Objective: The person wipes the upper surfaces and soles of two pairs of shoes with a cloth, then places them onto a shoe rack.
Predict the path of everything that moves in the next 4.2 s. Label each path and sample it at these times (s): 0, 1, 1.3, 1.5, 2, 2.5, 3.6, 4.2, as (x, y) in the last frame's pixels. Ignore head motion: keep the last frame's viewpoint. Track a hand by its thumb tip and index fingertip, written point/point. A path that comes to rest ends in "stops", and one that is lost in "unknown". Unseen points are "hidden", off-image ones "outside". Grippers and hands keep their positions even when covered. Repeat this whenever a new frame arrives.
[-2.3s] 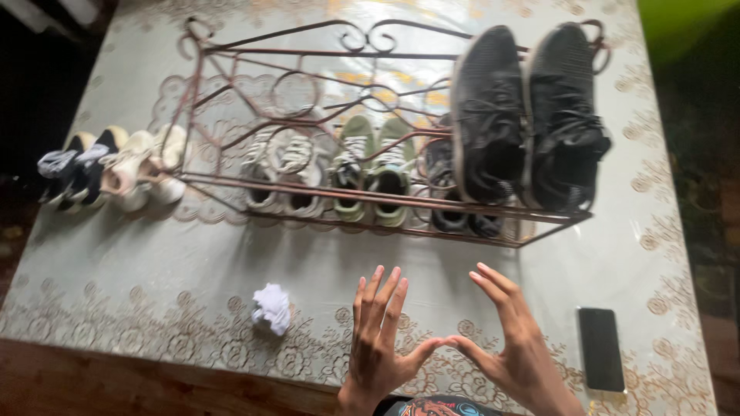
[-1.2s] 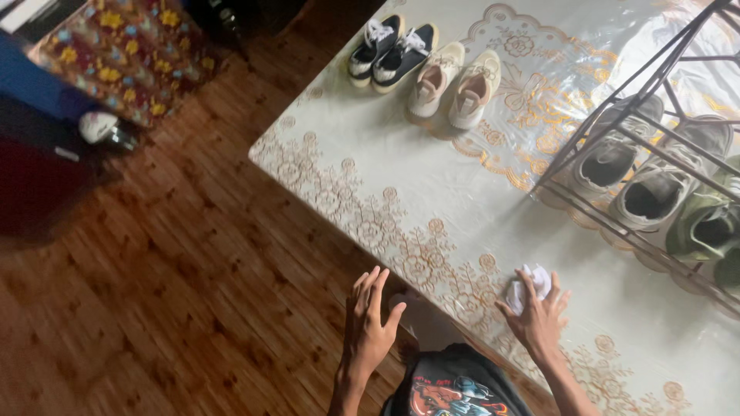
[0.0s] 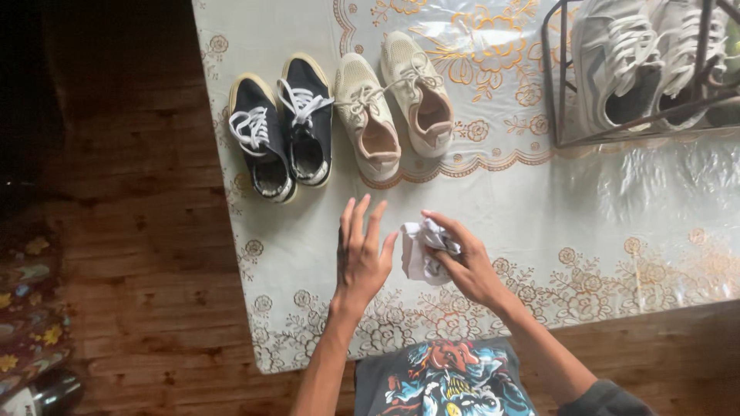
crumpled white cloth: (427, 251) (467, 236) (468, 243) (451, 260) (425, 277) (422, 271) (453, 279) (449, 280)
cream knit sneaker: (417, 95) (421, 214) (418, 228) (417, 222) (419, 234) (410, 234) (410, 235) (412, 228)
cream knit sneaker: (368, 118) (375, 224) (373, 237) (371, 234) (371, 238) (366, 222) (362, 235) (362, 235)
left hand: (394, 235)/(383, 202) (428, 288)/(418, 264) (437, 289)/(411, 272) (438, 282)/(410, 266) (411, 307)/(399, 277) (394, 280)/(398, 269) (429, 300)/(421, 293) (408, 258)/(410, 253)
right hand: (433, 254)/(430, 218) (477, 239)/(462, 223) (471, 250)/(467, 226) (457, 265)/(458, 240) (418, 300)/(420, 267) (430, 291)/(417, 282) (463, 280)/(469, 254) (454, 291)/(455, 260)

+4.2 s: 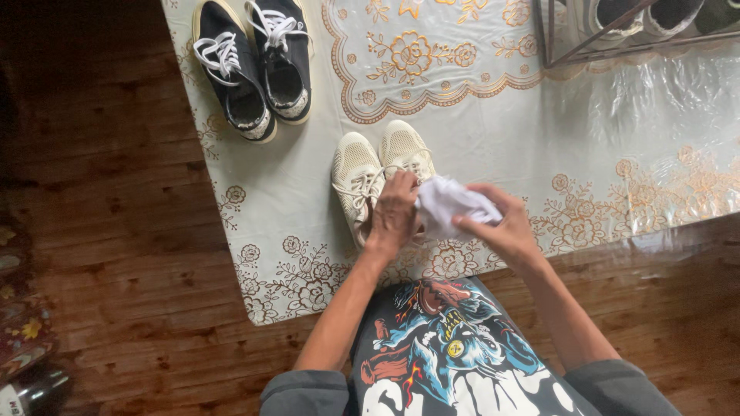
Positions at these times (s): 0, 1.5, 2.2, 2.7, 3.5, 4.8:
crumpled white cloth: (454, 206) hidden hidden hidden (442, 180) (465, 129)
cream knit sneaker: (408, 168) (406, 160) (415, 140) (410, 157) (407, 163) (430, 178)
left hand: (406, 204)/(407, 198) (415, 174)/(413, 170) (423, 160)/(419, 160) (416, 169)/(412, 168) (409, 192)/(423, 168) (447, 233)/(441, 227)
right hand: (459, 220)/(458, 190) (416, 195)/(418, 188) (409, 174)/(411, 161) (421, 187)/(426, 186) (482, 186)/(461, 159) (470, 142)/(462, 126)

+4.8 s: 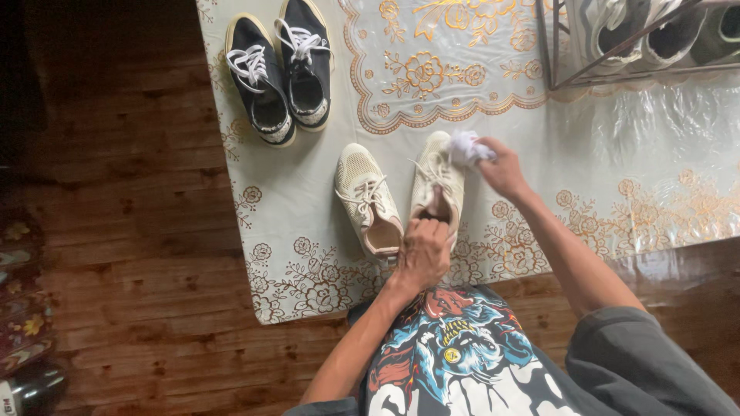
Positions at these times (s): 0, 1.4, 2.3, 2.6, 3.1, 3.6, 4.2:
crumpled white cloth: (469, 148) (465, 197) (513, 219) (511, 199) (486, 217) (486, 229) (460, 205)
cream knit sneaker: (437, 191) (447, 240) (489, 225) (480, 212) (444, 255) (500, 201) (438, 190)
left hand: (452, 243)/(447, 238) (433, 200)/(446, 218) (472, 214)/(478, 207) (477, 232)/(479, 214) (485, 251)/(475, 219) (493, 213)/(476, 184) (421, 203)/(403, 199)
right hand: (475, 160)/(466, 145) (453, 226)/(450, 197) (504, 254)/(501, 236) (496, 229)/(502, 204) (479, 232)/(487, 211) (487, 257)/(488, 229) (463, 233)/(460, 214)

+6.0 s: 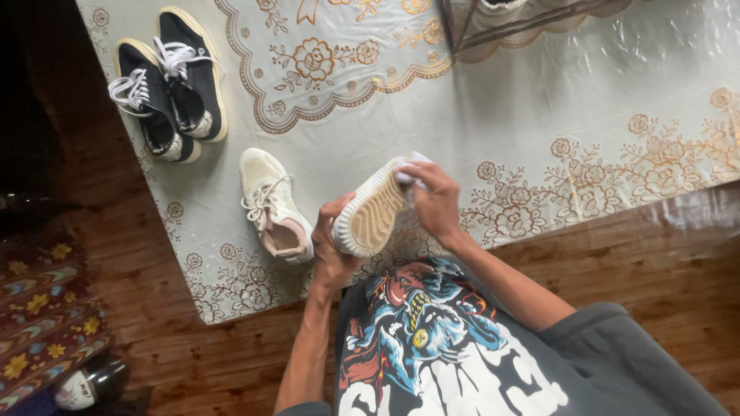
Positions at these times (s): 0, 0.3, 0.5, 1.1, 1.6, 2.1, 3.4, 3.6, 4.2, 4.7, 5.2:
crumpled white cloth: (412, 169) (383, 179) (410, 172) (398, 191) (415, 179) (423, 184) (458, 203) (430, 208) (433, 217) (353, 212) (364, 217)
cream knit sneaker: (376, 208) (367, 220) (372, 220) (367, 219) (376, 215) (381, 215) (355, 173) (355, 173) (434, 158) (437, 150) (437, 150)
cream knit sneaker: (274, 205) (274, 205) (274, 205) (274, 205) (274, 205) (274, 205) (274, 205) (276, 202) (344, 184) (344, 176) (339, 177)
left hand: (376, 238)/(349, 203) (382, 250)/(348, 213) (379, 249)/(346, 212) (381, 246)/(350, 209) (381, 246)/(351, 210) (387, 248)/(355, 208) (337, 232)/(318, 216) (321, 247)/(301, 242) (389, 237)/(374, 233) (381, 236)/(364, 218) (342, 216)/(342, 178)
right hand: (414, 183)/(398, 164) (382, 206)/(373, 186) (406, 184)/(397, 174) (384, 200)/(391, 189) (404, 181)/(416, 174) (408, 184)/(413, 178) (455, 176)/(440, 184) (414, 211)/(414, 186) (445, 225)/(437, 207) (365, 231)/(349, 193) (370, 231)/(360, 197)

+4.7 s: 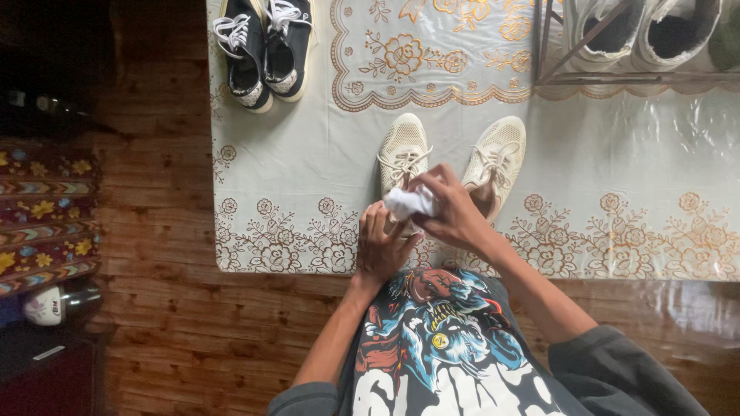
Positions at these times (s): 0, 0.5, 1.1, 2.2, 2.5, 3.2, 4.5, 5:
crumpled white cloth: (409, 202) (417, 210) hidden (392, 183) hidden hidden (389, 171) (400, 154)
cream knit sneaker: (404, 169) (397, 169) (402, 166) (387, 156) (385, 156) (386, 150) (389, 170) (373, 207)
left hand: (420, 235)/(408, 213) (386, 206)/(400, 170) (398, 173)/(403, 173) (389, 162)/(388, 159) (384, 164)/(381, 160) (386, 161)/(384, 153) (379, 225)/(379, 209) (348, 199)/(349, 225)
right hand: (413, 224)/(412, 183) (419, 225)/(420, 190) (397, 220)/(392, 214) (390, 194)/(395, 183) (388, 189)/(393, 184) (391, 183)/(398, 183) (407, 176)/(378, 169) (409, 175)/(385, 152)

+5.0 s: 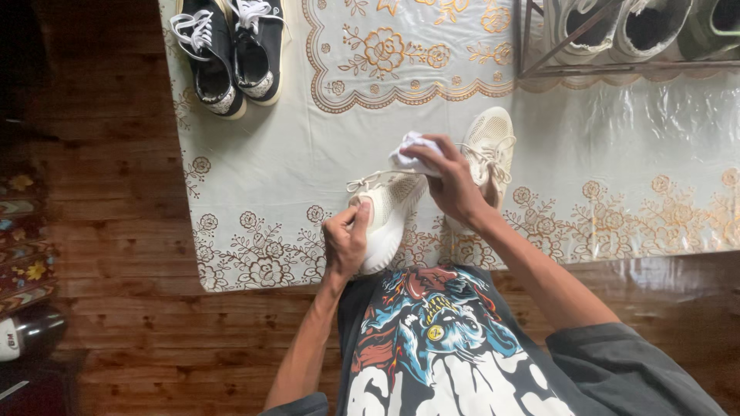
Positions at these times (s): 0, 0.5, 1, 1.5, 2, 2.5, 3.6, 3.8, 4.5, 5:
crumpled white cloth: (416, 155) (401, 179) (402, 228) (392, 198) (399, 195) (429, 199) (408, 176) (384, 194) (409, 167) (476, 176)
cream knit sneaker: (387, 210) (384, 212) (395, 193) (381, 168) (351, 172) (371, 190) (387, 213) (379, 214) (372, 217) (385, 197)
left hand: (363, 205)/(363, 231) (353, 199)/(362, 221) (386, 195)/(382, 172) (335, 172)/(361, 163) (318, 172)/(321, 159) (306, 178)/(338, 161) (390, 242)/(368, 186) (385, 241)/(363, 190) (372, 247)/(342, 198) (397, 236)/(383, 201)
right hand: (424, 176)/(402, 154) (416, 213)/(382, 190) (411, 258)/(392, 241) (406, 222)/(395, 214) (408, 218)/(385, 207) (424, 206)/(427, 186) (404, 167)/(410, 165) (367, 215)/(375, 195) (407, 165)/(407, 163) (474, 184)/(479, 167)

